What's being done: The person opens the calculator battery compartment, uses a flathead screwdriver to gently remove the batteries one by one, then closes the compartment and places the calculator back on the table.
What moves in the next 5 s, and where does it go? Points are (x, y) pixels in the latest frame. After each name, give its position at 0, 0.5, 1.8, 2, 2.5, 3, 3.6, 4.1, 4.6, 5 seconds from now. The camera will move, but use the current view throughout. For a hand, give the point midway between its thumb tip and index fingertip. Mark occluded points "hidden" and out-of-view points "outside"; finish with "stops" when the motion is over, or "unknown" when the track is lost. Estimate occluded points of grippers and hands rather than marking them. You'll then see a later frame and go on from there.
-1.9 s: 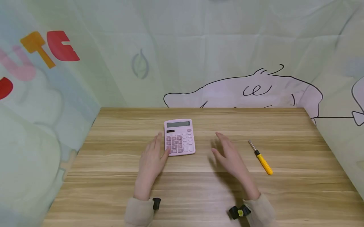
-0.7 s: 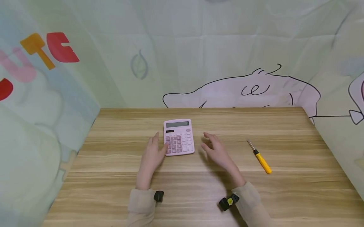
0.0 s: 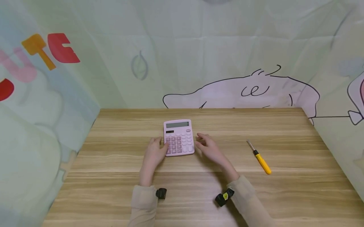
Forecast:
right hand: (189, 137) (187, 136) (182, 134) (182, 134) (183, 134) (183, 134) (184, 131) (186, 129) (188, 125) (187, 125)

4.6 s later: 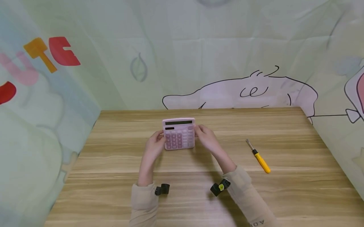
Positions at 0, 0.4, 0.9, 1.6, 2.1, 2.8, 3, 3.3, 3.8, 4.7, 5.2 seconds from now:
pink calculator: (179, 134) (179, 134) (178, 135) (178, 134) (179, 137) (181, 145) stops
left hand: (158, 134) (157, 135) (158, 137) (161, 138) (160, 137) (163, 142) (163, 143) (164, 148) stops
right hand: (187, 125) (186, 125) (186, 127) (186, 130) (186, 132) (185, 140) (185, 141) (185, 142) (183, 145) (179, 146) (175, 148)

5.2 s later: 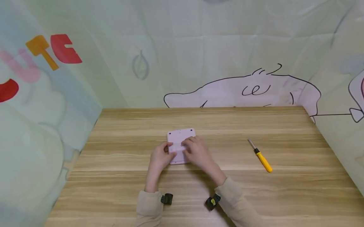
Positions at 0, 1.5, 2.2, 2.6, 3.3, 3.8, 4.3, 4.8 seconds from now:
pink battery cover: (181, 148) (182, 146) (187, 147) (196, 147) (206, 152) (209, 157) stops
right hand: (176, 147) (176, 146) (182, 144) (190, 143) (201, 147) (204, 152) (206, 153) (207, 154)

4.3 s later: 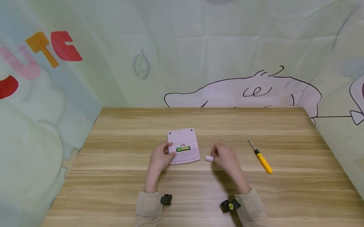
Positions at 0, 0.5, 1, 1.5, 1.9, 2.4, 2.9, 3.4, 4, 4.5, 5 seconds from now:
yellow-handled screwdriver: (260, 157) (260, 157) (260, 157) (260, 157) (260, 157) (260, 156) (261, 156) (260, 155) (252, 154) (244, 153) (235, 153)
right hand: (206, 154) (207, 154) (212, 152) (225, 150) (236, 148) (247, 149) (250, 154) (250, 154) (241, 151) (233, 150) (225, 151)

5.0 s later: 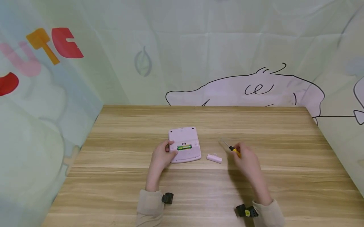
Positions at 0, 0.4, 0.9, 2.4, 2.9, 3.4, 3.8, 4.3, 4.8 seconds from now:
yellow-handled screwdriver: (236, 152) (229, 153) (225, 154) (206, 155) (200, 154) (198, 151) (204, 150) (208, 150) (209, 152)
right hand: (226, 150) (220, 152) (215, 153) (196, 155) (193, 155) (192, 152) (193, 151) (197, 152) (199, 153)

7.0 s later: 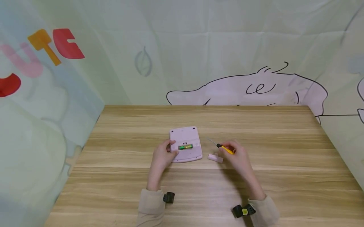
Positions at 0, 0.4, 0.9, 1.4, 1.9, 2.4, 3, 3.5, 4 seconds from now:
yellow-handled screwdriver: (223, 148) (227, 148) (234, 149) (241, 149) (248, 149) (254, 150) (256, 153) stops
right hand: (213, 147) (218, 147) (224, 147) (231, 147) (238, 147) (244, 149) (247, 150) stops

